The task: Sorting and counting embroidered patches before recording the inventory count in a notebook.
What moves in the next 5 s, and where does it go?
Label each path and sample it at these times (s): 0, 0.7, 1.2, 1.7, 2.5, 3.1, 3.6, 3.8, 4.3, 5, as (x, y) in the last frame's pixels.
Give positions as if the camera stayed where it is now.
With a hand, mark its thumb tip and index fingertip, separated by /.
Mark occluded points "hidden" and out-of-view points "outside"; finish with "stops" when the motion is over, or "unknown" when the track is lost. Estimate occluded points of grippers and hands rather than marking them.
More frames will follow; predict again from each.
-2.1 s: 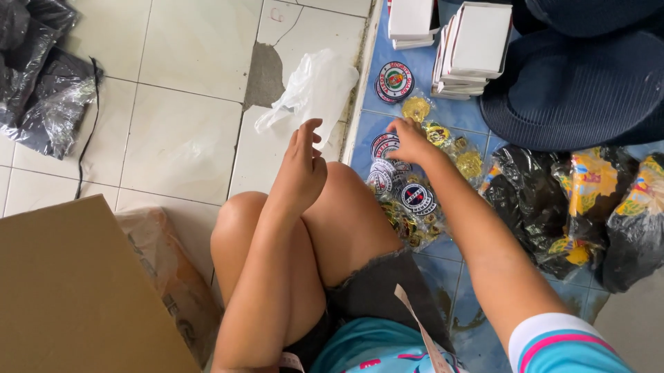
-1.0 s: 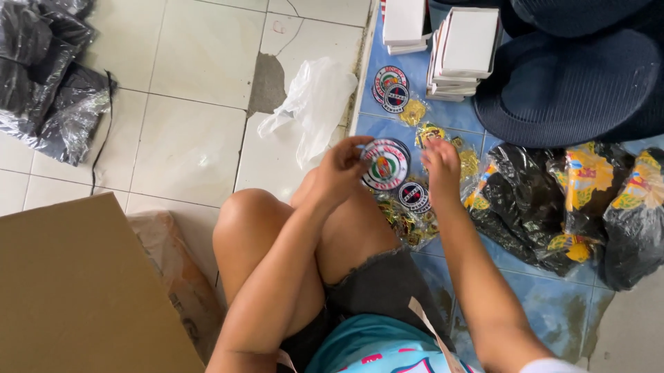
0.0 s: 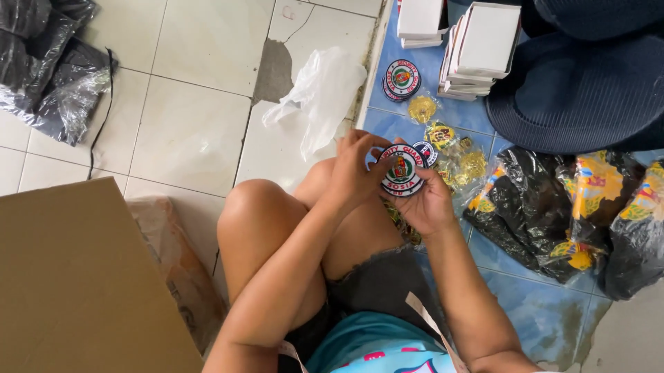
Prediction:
bunch of white security guard patches: (400, 170) (402, 166) (386, 161) (379, 156) (355, 126) (364, 132) (401, 172) (372, 194) (411, 126) (394, 74)
left hand: (395, 163)/(390, 147) (388, 151)/(383, 132) (382, 148)/(387, 135) (372, 146)/(370, 129) (346, 128)/(345, 111) (353, 130)/(348, 104) (401, 171)/(405, 149) (363, 194)/(360, 164) (277, 155)/(262, 129) (239, 148)/(235, 121)
right hand: (419, 162)/(397, 154) (410, 170)/(417, 145) (408, 170)/(404, 148) (440, 159)/(443, 127) (424, 170)/(427, 158) (443, 160)/(429, 156) (408, 179)/(414, 153) (388, 200)/(381, 183) (418, 136)/(428, 109) (385, 63)/(404, 42)

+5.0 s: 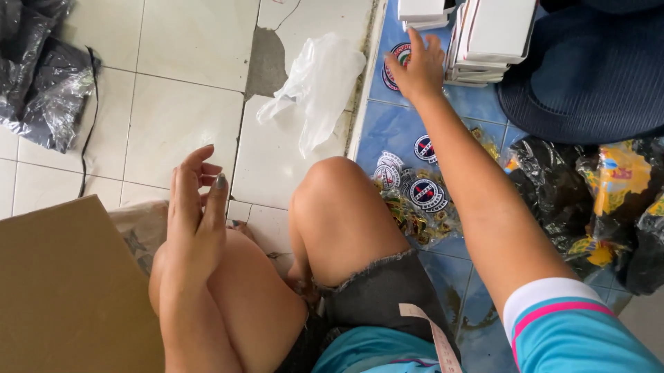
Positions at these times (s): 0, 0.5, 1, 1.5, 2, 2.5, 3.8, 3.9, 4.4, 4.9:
bunch of white security guard patches: (399, 66) (395, 65) (419, 77) stops
stack of navy PADPAO patches: (425, 194) (425, 194) (425, 194) (471, 235) (463, 220) (411, 222) (425, 225) (429, 232) (419, 268) (407, 235)
left hand: (222, 184)/(215, 153) (234, 182)/(216, 146) (242, 201)/(197, 153) (234, 252)/(192, 215) (385, 256)/(399, 233) (417, 235)/(408, 223) (395, 253)/(410, 229) (401, 257)/(417, 228) (409, 279)/(426, 250) (397, 257)/(402, 220)
right hand: (389, 55)/(411, 29) (386, 88)/(392, 36) (405, 136)/(407, 103) (480, 247)/(476, 241) (480, 238)/(492, 222) (448, 239)/(445, 231) (469, 251)/(470, 237) (453, 259)/(459, 242) (435, 295)/(427, 297) (435, 263)/(425, 236)

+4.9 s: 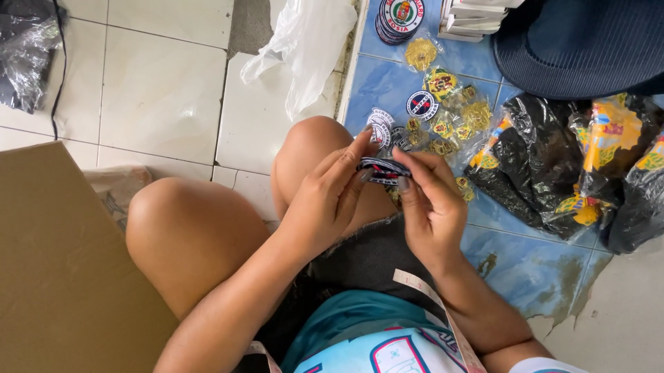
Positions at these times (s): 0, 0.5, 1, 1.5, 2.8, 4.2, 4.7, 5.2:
navy PADPAO member patch: (421, 105) (422, 107) (383, 125) (364, 117) (339, 107) (333, 100) stops
stack of navy PADPAO patches: (383, 170) (348, 136) (364, 123) (364, 109) (338, 98) (333, 94) (332, 96) (326, 96)
left hand: (365, 172)/(369, 127) (332, 138)/(342, 124) (359, 132)/(357, 118) (350, 123)/(349, 104) (326, 115)/(324, 82) (318, 112)/(321, 82) (310, 108)/(314, 80) (306, 108)/(309, 81)
right hand: (403, 178)/(394, 151) (425, 105)/(433, 91) (391, 130)/(402, 111) (409, 103)/(412, 95) (392, 121)/(396, 113) (383, 136)/(384, 109) (409, 150)/(402, 131) (396, 132)/(405, 115)

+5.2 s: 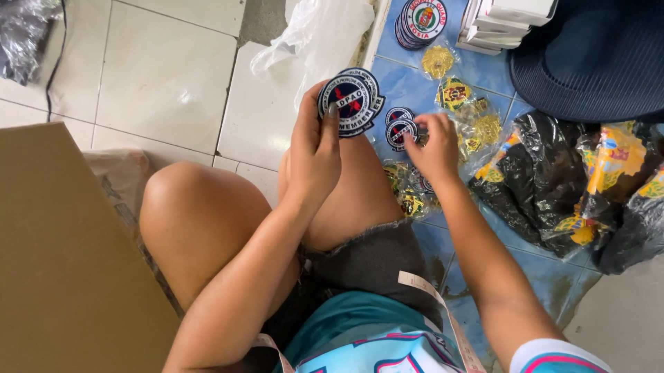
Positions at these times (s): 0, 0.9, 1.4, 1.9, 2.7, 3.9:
navy PADPAO member patch: (347, 104) (369, 117) hidden hidden hidden hidden
stack of navy PADPAO patches: (352, 100) (373, 113) (381, 118) (390, 118) (358, 110) (366, 105)
few navy PADPAO patches: (403, 134) (428, 139) (416, 145) (416, 137) (358, 123) hidden
left hand: (327, 109)/(332, 82) (358, 119)/(364, 92) (376, 135)/(372, 96) (384, 137)/(380, 94) (350, 122)/(344, 94) (357, 116)/(372, 95)
right hand: (405, 136)/(416, 121) (443, 142)/(448, 140) (421, 145)/(428, 143) (417, 140)/(421, 134) (437, 104)/(449, 78) (385, 136)/(406, 123)

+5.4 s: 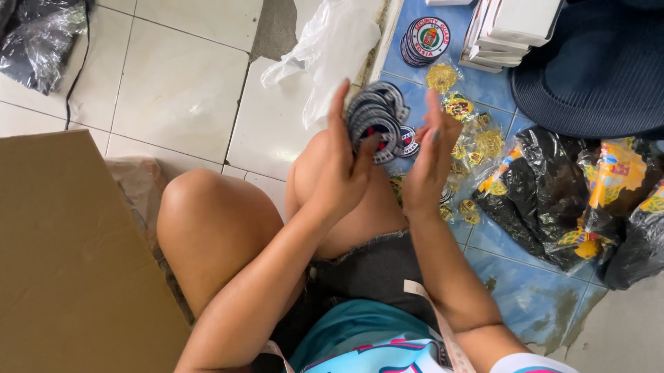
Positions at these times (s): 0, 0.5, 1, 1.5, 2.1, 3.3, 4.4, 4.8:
stack of navy PADPAO patches: (375, 120) (352, 106) (374, 113) (354, 105) (390, 123) (372, 118) (347, 107) (357, 109)
pair of navy PADPAO patches: (376, 136) (356, 121) hidden hidden hidden hidden hidden hidden
few navy PADPAO patches: (407, 141) (409, 129) (405, 151) (411, 160) (403, 147) (374, 134) (354, 124) (364, 125)
navy PADPAO patch with grey back: hidden hidden hidden hidden hidden hidden (426, 142) (451, 145)
small pile of navy patches: hidden hidden hidden hidden hidden (430, 186) (412, 165) (412, 165)
left hand: (381, 135)/(345, 77) (352, 124)/(324, 75) (363, 141)/(362, 93) (345, 119)/(332, 78) (387, 153)/(380, 97) (362, 139)/(350, 84) (347, 131)/(321, 75) (327, 126)/(287, 71)
right hand: (429, 126)/(427, 94) (404, 132)/(416, 127) (392, 150)/(405, 141) (422, 148)/(406, 126) (418, 124)/(423, 122) (446, 187)/(419, 161) (423, 145)/(443, 132) (427, 140)/(445, 123)

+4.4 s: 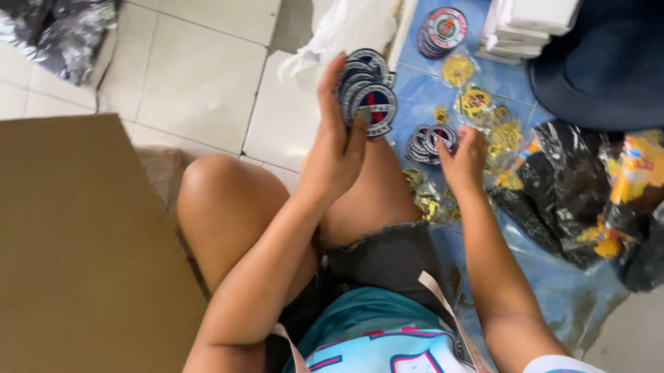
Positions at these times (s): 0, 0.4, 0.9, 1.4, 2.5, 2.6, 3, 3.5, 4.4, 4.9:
stack of navy PADPAO patches: (365, 92) (375, 93) (370, 87) (360, 93) (357, 96) (359, 98) (355, 94) (366, 106) (405, 106) (378, 103)
navy PADPAO patch with grey back: (442, 140) (468, 141) (480, 112) (457, 103) (431, 103) (425, 106) (420, 105) (417, 121) (409, 123) (381, 114)
left hand: (365, 116)/(341, 60) (345, 112)/(309, 56) (358, 106)/(322, 50) (362, 113)/(327, 51) (357, 116)/(321, 52) (357, 117)/(322, 55) (357, 112)/(316, 52) (362, 127)/(335, 72) (400, 118)/(379, 73) (369, 109)/(352, 69)
right hand: (439, 143)/(460, 130) (443, 136)/(461, 119) (482, 118)/(473, 99) (466, 118)/(468, 95) (446, 113)/(454, 68) (437, 113)/(452, 66) (431, 116)/(454, 70) (429, 128)/(444, 97) (456, 145)/(467, 123) (439, 141)/(454, 147)

